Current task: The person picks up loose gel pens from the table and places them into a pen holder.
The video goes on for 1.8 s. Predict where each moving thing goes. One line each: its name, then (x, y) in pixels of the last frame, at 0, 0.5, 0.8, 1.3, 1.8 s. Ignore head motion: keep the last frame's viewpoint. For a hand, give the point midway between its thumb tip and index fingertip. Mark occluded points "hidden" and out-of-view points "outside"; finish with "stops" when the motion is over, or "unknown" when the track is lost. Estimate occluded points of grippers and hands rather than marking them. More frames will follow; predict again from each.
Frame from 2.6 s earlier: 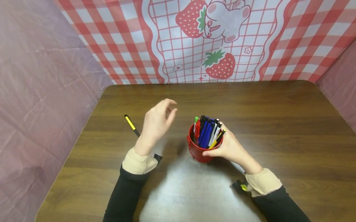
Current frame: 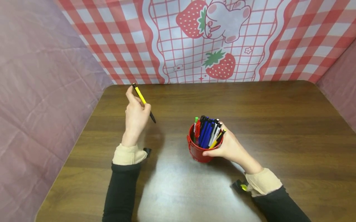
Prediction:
yellow gel pen with black tip: (144, 102) (162, 102) (175, 109) (193, 121) (200, 134)
left hand: (143, 96) (166, 101) (178, 108) (195, 120) (203, 129)

